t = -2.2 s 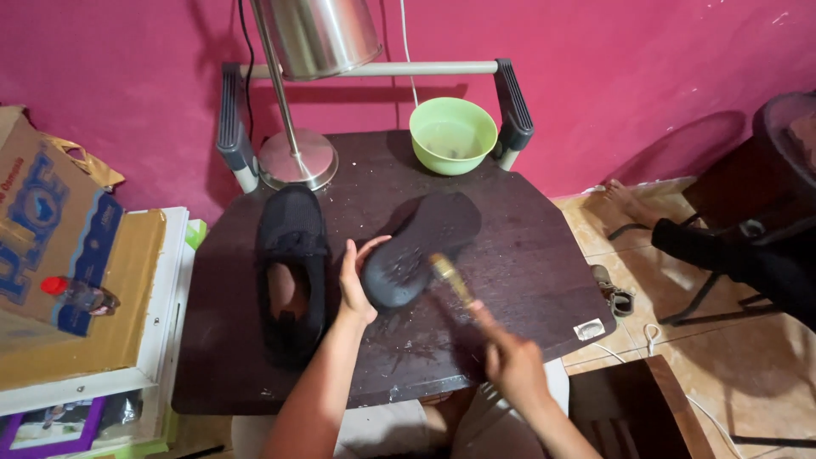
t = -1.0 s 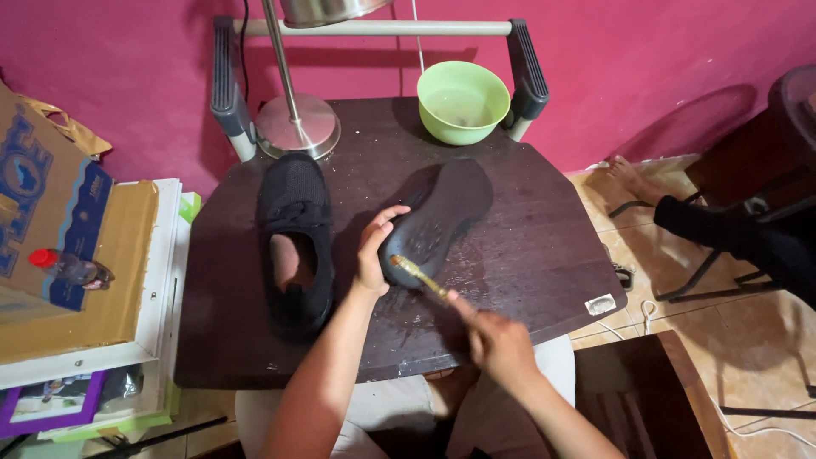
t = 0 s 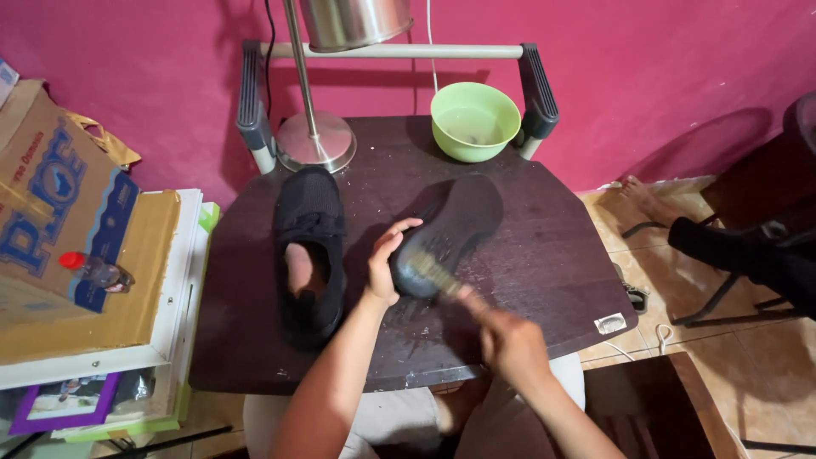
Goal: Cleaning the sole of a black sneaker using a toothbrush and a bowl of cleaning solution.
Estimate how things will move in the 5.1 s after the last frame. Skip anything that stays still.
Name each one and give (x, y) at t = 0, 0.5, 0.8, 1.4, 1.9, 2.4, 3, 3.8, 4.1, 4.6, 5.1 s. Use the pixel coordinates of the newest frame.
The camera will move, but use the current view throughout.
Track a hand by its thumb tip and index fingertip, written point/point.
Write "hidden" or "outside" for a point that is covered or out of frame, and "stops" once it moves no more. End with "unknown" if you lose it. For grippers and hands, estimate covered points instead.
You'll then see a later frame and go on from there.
yellow toothbrush: (446, 283) (453, 311) (495, 265) (484, 275) (479, 276) (480, 276) (482, 270) (513, 281) (463, 273) (467, 255) (524, 230)
left hand: (400, 235)/(419, 222) (397, 234)/(415, 221) (393, 234)/(413, 220) (385, 231)/(407, 217) (384, 233)/(405, 218) (384, 233)/(406, 218) (383, 233)/(405, 218) (381, 232)/(404, 218) (381, 235)/(407, 220) (394, 243)/(412, 225) (397, 242)/(415, 227)
right hand: (493, 326)/(472, 288) (493, 347)/(477, 316) (523, 322)/(509, 285) (512, 322)/(501, 288) (506, 330)/(493, 291) (507, 327)/(494, 290) (496, 333)/(490, 288) (539, 331)/(524, 291) (500, 320)/(483, 283) (509, 298)/(491, 268) (534, 278)/(524, 243)

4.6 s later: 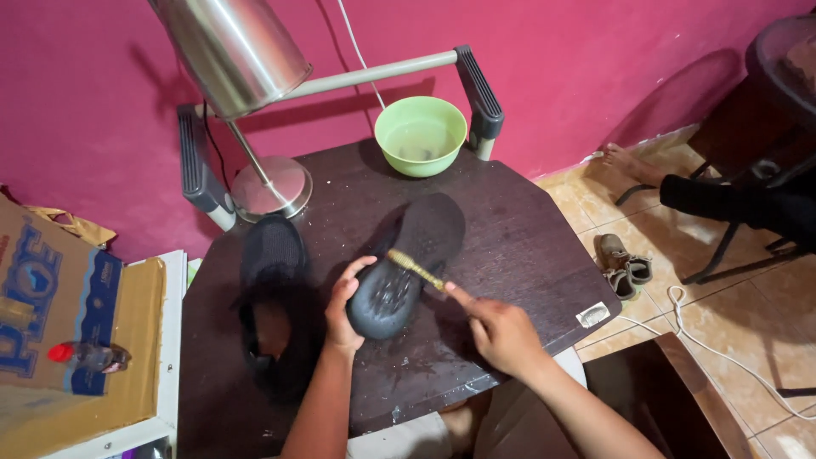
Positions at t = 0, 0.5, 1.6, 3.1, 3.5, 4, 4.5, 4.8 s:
yellow toothbrush: (430, 278) (486, 238) (492, 225) (445, 250) (427, 303) (486, 250) (459, 267) (443, 281)
left hand: (353, 282)/(371, 258) (354, 282)/(373, 261) (374, 306)/(380, 268) (340, 281)/(362, 260) stops
right hand: (479, 314)/(455, 287) (505, 285)/(489, 252) (520, 278)/(500, 240) (489, 285)/(459, 252) (471, 327)/(450, 307) (513, 303)/(496, 264) (495, 303)/(475, 268) (495, 314)/(468, 287)

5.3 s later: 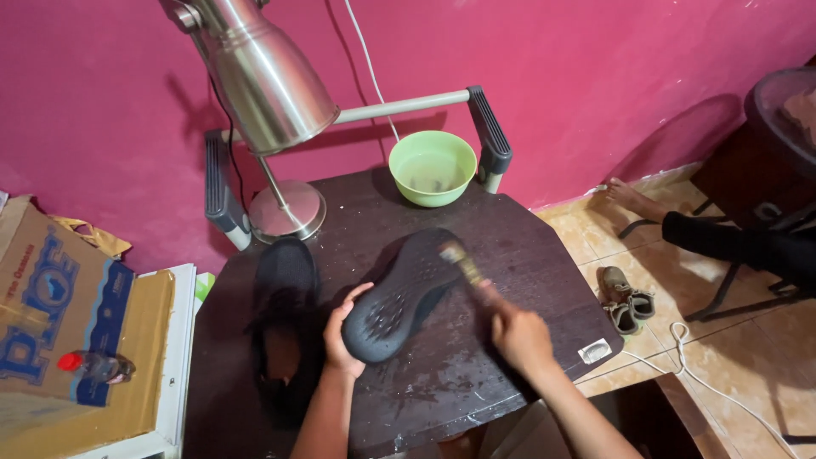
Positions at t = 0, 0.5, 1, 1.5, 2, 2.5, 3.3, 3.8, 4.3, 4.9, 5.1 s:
black sneaker: (403, 293) (405, 293) (404, 290) (406, 292) (404, 293) (407, 291) (403, 295) (403, 300) (415, 315) stops
yellow toothbrush: (473, 275) (486, 257) (489, 280) (465, 292) (419, 355) (429, 358) (455, 328) (450, 334) (460, 324) (449, 323) (474, 302)
left hand: (348, 304)/(370, 285) (350, 304)/(367, 282) (346, 305)/(365, 283) (352, 305)/(369, 283) (355, 305)/(373, 284) (355, 305)/(373, 285) (358, 309)/(375, 287) (360, 309)/(377, 289) (368, 328)/(396, 301) stops
right hand: (501, 318)/(486, 285) (506, 302)/(490, 271) (510, 328)/(494, 295) (501, 335)/(482, 303) (471, 382)/(459, 380) (476, 389)/(450, 364) (497, 378)/(471, 343) (497, 368)/(469, 341) (486, 313)/(481, 313) (472, 310)/(472, 301) (501, 285)/(501, 261)

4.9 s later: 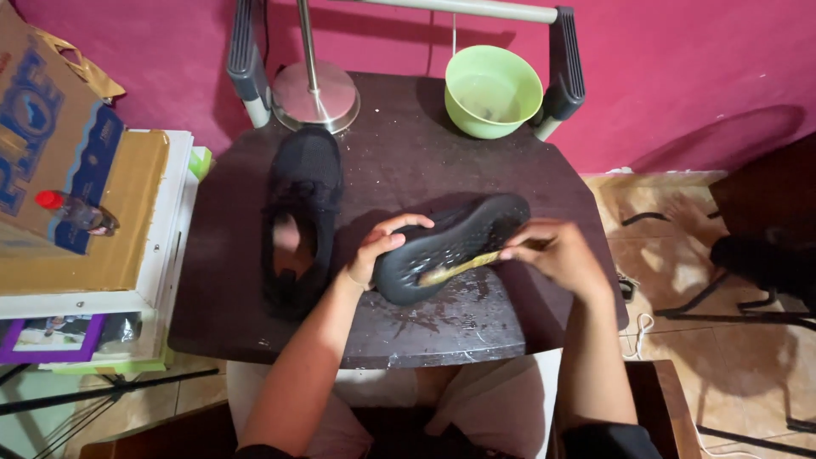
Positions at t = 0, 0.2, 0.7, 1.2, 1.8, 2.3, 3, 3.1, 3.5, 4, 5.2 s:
yellow toothbrush: (477, 263) (503, 249) (509, 236) (471, 246) (486, 240) (474, 249) (490, 234) (501, 224) (505, 223) (526, 223) (513, 219)
right hand: (506, 256)/(508, 246) (538, 239)/(545, 213) (553, 223)/(546, 221) (513, 223)/(511, 218) (524, 227)/(519, 224) (520, 235)/(520, 231) (546, 206)/(543, 203) (536, 209)/(534, 205) (538, 206)/(536, 207) (565, 210)/(565, 210) (560, 205)/(563, 207)

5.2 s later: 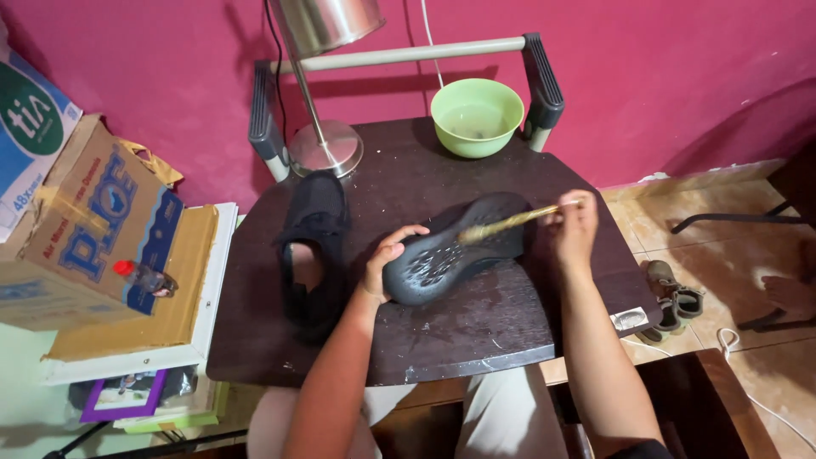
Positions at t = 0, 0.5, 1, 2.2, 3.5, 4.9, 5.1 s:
yellow toothbrush: (515, 221) (524, 217) (510, 231) (533, 216) (533, 209) (559, 217) (558, 220)
right hand: (559, 200)/(562, 201) (559, 195)/(560, 198) (550, 201)/(551, 202) (575, 199)/(579, 199) (567, 200)/(569, 198) (603, 206)/(603, 203) (605, 207)/(606, 200)

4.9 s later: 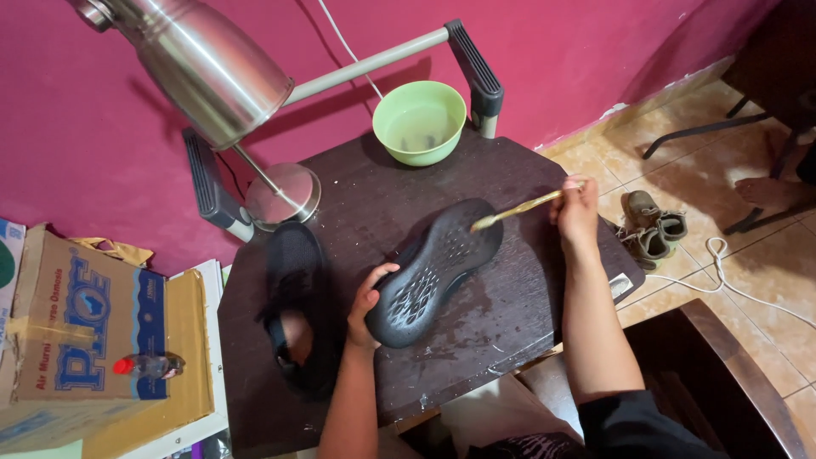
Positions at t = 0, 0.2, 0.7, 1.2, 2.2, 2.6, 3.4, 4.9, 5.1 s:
black sneaker: (432, 270) (433, 270) (434, 271) (434, 271) (432, 270) (434, 270) (414, 321) (402, 323) (397, 322)
yellow toothbrush: (527, 205) (527, 208) (520, 213) (504, 223) (517, 205) (502, 203) (541, 250) (459, 308) (457, 333)
left hand: (377, 293)/(398, 265) (377, 292)/(397, 265) (378, 291)/(398, 265) (377, 291)/(398, 266) (376, 293)/(396, 266) (378, 292)/(398, 267) (425, 397)/(404, 336) (398, 348)/(399, 313) (385, 344)/(392, 311)
right hand: (566, 185)/(565, 181) (568, 185)/(567, 177) (552, 189)/(550, 179) (538, 190)/(537, 181) (550, 183)/(539, 177) (542, 184)/(530, 184) (560, 263)/(565, 263) (497, 329)/(470, 318) (500, 334)/(468, 329)

